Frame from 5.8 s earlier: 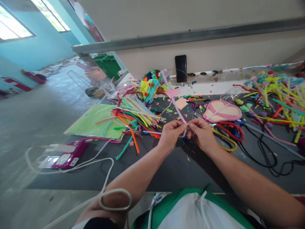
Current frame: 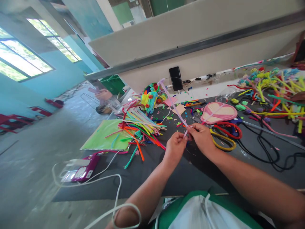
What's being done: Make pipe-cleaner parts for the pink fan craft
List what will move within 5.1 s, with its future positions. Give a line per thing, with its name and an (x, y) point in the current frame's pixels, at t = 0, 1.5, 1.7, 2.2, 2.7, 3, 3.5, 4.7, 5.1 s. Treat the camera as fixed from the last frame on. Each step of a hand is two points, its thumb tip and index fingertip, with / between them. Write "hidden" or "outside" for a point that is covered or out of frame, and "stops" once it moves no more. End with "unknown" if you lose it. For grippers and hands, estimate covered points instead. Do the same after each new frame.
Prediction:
lilac pipe cleaner with thin wire: (183, 121) (183, 122) (190, 120) (188, 126) (194, 121) (188, 120) (182, 125) (179, 127) (179, 128)
left hand: (188, 136)/(186, 138) (180, 133)/(182, 135) (182, 137)/(185, 142) (193, 151)/(193, 156) (191, 142)/(195, 141) (187, 129)/(186, 125) (182, 131)/(182, 133) stops
right hand: (186, 128)/(187, 132) (189, 130)/(189, 135) (192, 126)/(193, 130) (189, 127)/(190, 132) (193, 122)/(193, 127) (190, 125)/(190, 129) (185, 129)/(187, 136) (184, 130)/(186, 131) (184, 129)/(186, 130)

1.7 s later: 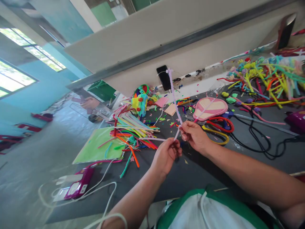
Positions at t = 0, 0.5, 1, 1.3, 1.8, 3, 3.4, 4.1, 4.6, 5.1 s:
lilac pipe cleaner with thin wire: (180, 120) (179, 127) (184, 120) (179, 120) (173, 126) (171, 128) (171, 129) (176, 125) stops
left hand: (175, 139)/(178, 142) (186, 151)/(187, 156) (184, 142)/(188, 140) (178, 130)/(178, 126) (174, 132)/(174, 134) (172, 130)/(173, 134) (173, 130)/(174, 134) (179, 136)/(177, 134) (177, 135)/(177, 135) (176, 137)/(178, 137)
right hand: (182, 126)/(184, 130) (180, 127)/(182, 132) (184, 122)/(185, 126) (181, 125)/(182, 129) (176, 130)/(179, 136) (176, 131)/(178, 132) (176, 130)/(178, 131) (178, 128)/(180, 128) (176, 131)/(177, 130) (176, 131)/(177, 130)

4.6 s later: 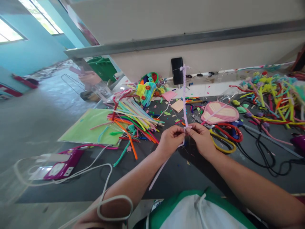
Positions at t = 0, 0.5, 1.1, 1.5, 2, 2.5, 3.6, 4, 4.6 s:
lilac pipe cleaner with thin wire: (186, 123) (184, 124) (181, 126) (184, 123) (187, 122) (184, 126) (183, 124) (184, 125) (186, 125)
left hand: (186, 134)/(185, 134) (183, 136)/(186, 136) (182, 130)/(182, 132) (176, 126)/(183, 125) (172, 127)/(177, 122) (181, 132)/(175, 115) (180, 129)/(182, 123) (182, 133)/(183, 132) (190, 138)/(190, 145)

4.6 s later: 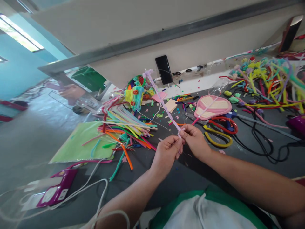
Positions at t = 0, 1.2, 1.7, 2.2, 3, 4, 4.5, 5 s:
lilac pipe cleaner with thin wire: (177, 126) (169, 130) (178, 124) (175, 131) (181, 124) (173, 128) (178, 132) (178, 132)
left hand: (182, 140)/(184, 146) (170, 135)/(169, 138) (165, 128)/(166, 123) (176, 137)/(176, 136) (182, 140)/(181, 138) (174, 130)/(173, 128) (158, 126)/(152, 121) (152, 124)/(150, 115)
right hand: (179, 132)/(181, 132) (171, 140)/(175, 138) (180, 131)/(181, 132) (178, 138)/(178, 139) (183, 128)/(184, 131) (174, 134)/(176, 138) (224, 97)/(227, 92) (225, 99)/(228, 91)

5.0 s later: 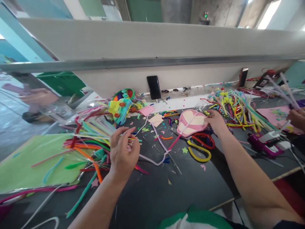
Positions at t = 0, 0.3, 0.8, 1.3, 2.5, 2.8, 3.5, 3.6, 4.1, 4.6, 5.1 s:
pink and cream fan: (192, 123) (197, 113) (186, 117) (175, 133) (186, 136) (189, 141) (188, 143) (189, 143) (186, 138) (183, 136) (175, 131)
left hand: (138, 139)/(136, 129) (144, 142)/(145, 133) (158, 145)/(165, 143) (164, 161)/(169, 157) (164, 166)/(171, 155) (164, 171)/(175, 160) (165, 170)/(175, 163) (165, 170)/(175, 163) (163, 163)/(171, 157) (163, 161)/(169, 154) (161, 151)/(162, 153)
right hand: (205, 118)/(207, 111) (214, 112)/(216, 108) (204, 115)/(207, 110) (192, 122)/(194, 115) (189, 127)/(187, 121) (192, 126)/(187, 121) (193, 127)/(190, 120) (192, 127)/(190, 120) (192, 126)/(189, 120) (191, 125)/(188, 120) (192, 124)/(191, 119)

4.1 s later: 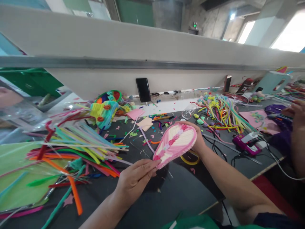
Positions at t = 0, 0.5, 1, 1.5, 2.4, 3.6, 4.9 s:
pink and cream fan: (175, 142) (172, 140) (165, 135) (165, 135) (167, 138) (167, 136) (155, 149)
left hand: (152, 170)/(160, 163) (152, 168)/(158, 160) (149, 157)/(151, 160) (147, 155)/(149, 156) (147, 155)/(147, 158) (144, 162)/(154, 151) (135, 147)/(137, 145)
right hand: (181, 130)/(179, 124) (181, 129)/(178, 124) (182, 128)/(181, 123) (182, 127)/(182, 123) (182, 128)/(182, 124) (180, 128)/(177, 121) (174, 140)/(167, 131)

